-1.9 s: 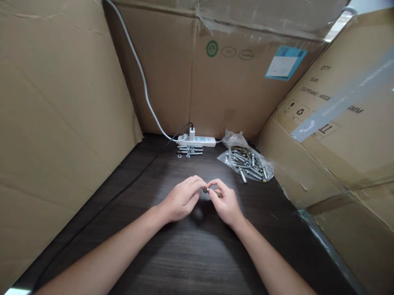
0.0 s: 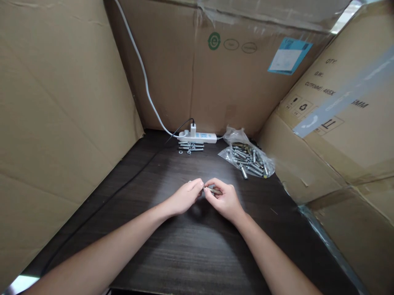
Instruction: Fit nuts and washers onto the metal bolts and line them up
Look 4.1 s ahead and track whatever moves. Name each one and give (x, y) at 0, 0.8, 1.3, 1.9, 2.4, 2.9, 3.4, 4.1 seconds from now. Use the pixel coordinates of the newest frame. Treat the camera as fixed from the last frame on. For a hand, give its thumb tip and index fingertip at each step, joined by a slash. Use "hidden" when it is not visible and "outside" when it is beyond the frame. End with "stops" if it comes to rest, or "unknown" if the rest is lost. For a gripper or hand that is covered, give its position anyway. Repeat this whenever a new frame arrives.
left hand: (205, 183)/(200, 193) (205, 183)/(199, 192) (203, 177)/(197, 193) (204, 179)/(193, 193) (201, 183)/(200, 192) (199, 183)/(200, 190) (200, 191)/(203, 188) (203, 180)/(199, 186)
right hand: (206, 190)/(205, 191) (206, 190)/(204, 189) (205, 191)/(204, 191) (205, 192)/(205, 190) (205, 190)/(201, 186) (208, 191)/(204, 187) (210, 188)/(206, 182) (207, 188)/(206, 181)

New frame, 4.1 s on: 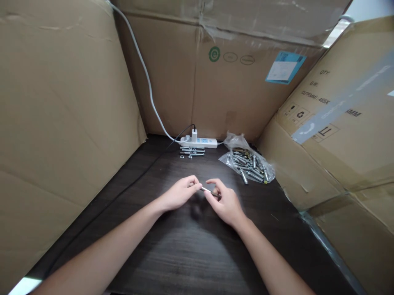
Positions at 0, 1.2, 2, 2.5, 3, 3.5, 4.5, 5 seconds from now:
brass-coloured bolt: (209, 192) (200, 154) (198, 159) (197, 157) stops
silver bolt: (244, 177) (244, 177) (244, 177) (244, 177) (243, 176) (243, 174) (207, 186) (206, 189)
left hand: (204, 184)/(200, 190) (186, 162)/(189, 159) (184, 170)/(192, 166) (183, 170)/(192, 162) (188, 183)/(194, 182) (184, 176)/(189, 177) (200, 185)/(205, 185) (199, 181)/(202, 183)
right hand: (208, 193)/(206, 185) (202, 158)/(197, 157) (200, 167)/(191, 162) (199, 167)/(193, 161) (235, 171)/(230, 167) (242, 176)/(243, 177) (203, 189)/(200, 186) (202, 194)/(201, 191)

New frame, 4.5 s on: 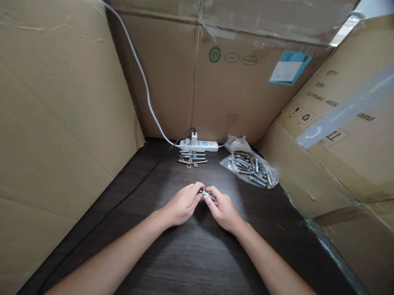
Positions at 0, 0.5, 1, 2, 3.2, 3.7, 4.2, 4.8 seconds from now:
left hand: (202, 194)/(206, 194) (200, 190)/(203, 192) (193, 197)/(202, 197) (201, 200)/(205, 199) (200, 194)/(201, 197) (201, 195)/(200, 202) (201, 195)/(202, 200) (206, 198)/(203, 203)

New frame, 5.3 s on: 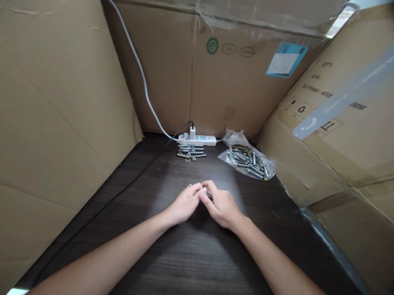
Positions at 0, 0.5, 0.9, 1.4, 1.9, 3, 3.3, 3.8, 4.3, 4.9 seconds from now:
silver bolt: (207, 193) (213, 184) (205, 171) (196, 160) (196, 160) (195, 160) (195, 160) (194, 161) (194, 160) hidden
silver bolt sleeve: hidden (198, 181) (184, 164) (185, 161) (185, 160) (185, 160) (184, 159) (185, 161) (185, 160) hidden
left hand: (208, 189)/(205, 198) (195, 176)/(191, 187) (180, 165)/(181, 165) (181, 162)/(182, 161) (183, 161)/(183, 159) (184, 160)/(184, 158) (184, 161)/(183, 157) (183, 161)/(184, 159) (184, 161)/(186, 158) (186, 159)/(189, 163)
right hand: (201, 195)/(200, 188) (212, 187)/(209, 183) (209, 175)/(203, 172) (197, 163)/(192, 161) (198, 162)/(193, 160) (198, 161)/(195, 160) (199, 161)/(194, 160) (199, 163)/(195, 161) (199, 161)/(195, 160) (190, 167)/(188, 164)

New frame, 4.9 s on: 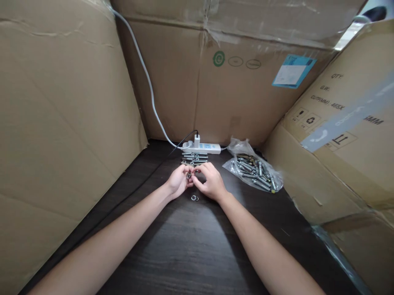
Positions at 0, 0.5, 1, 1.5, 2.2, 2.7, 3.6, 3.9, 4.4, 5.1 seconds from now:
silver hex nut: (190, 175) (192, 175) (193, 173) (193, 172) (195, 171) (196, 172) hidden hidden (199, 173) (199, 173)
left hand: (191, 169)/(194, 173) (188, 161)/(197, 168) (189, 168)/(196, 168) (193, 167)/(198, 167) (194, 173)/(194, 173) (192, 174)/(192, 176) (190, 173)/(189, 174) (191, 184)/(193, 185) (198, 200)/(200, 199) (196, 200)/(199, 201)
right hand: (195, 177)/(193, 174) (194, 180)/(191, 175) (196, 177)/(194, 173) (195, 177)/(192, 173) (197, 174)/(193, 172) (196, 174)/(192, 173) (199, 174)/(199, 175) (200, 173)/(202, 177) (211, 171)/(211, 175) (258, 184)/(256, 180)

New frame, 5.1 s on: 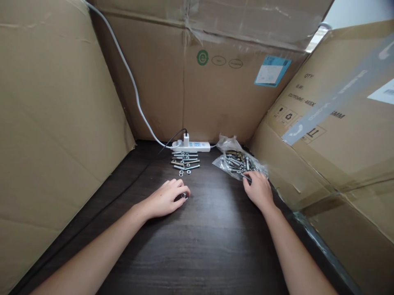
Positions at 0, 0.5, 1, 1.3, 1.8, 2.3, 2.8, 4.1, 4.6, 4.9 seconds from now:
silver bolt with sleeve: (246, 175) (198, 191) (193, 185) (192, 187) (194, 186) (195, 185) (195, 188) (197, 187) stops
silver hex nut: hidden (194, 188) (191, 185) (189, 186) (190, 184) (190, 184) (190, 187) (190, 185) (182, 181) (178, 178)
left hand: (186, 198)/(190, 199) (192, 193)/(197, 189) (190, 186)/(192, 186) (188, 183)/(187, 190) (180, 189)/(189, 185) (185, 189)/(193, 182) (190, 188)/(189, 190) (188, 190)/(193, 185) (187, 183)/(185, 192) (180, 177)/(182, 179)
right hand: (246, 179)/(243, 175) (201, 195)/(196, 193) (193, 188)/(189, 186) (192, 191)/(189, 189) (193, 188)/(191, 186) (194, 188)/(191, 186) (192, 191)/(190, 189) (195, 189)/(191, 186) stops

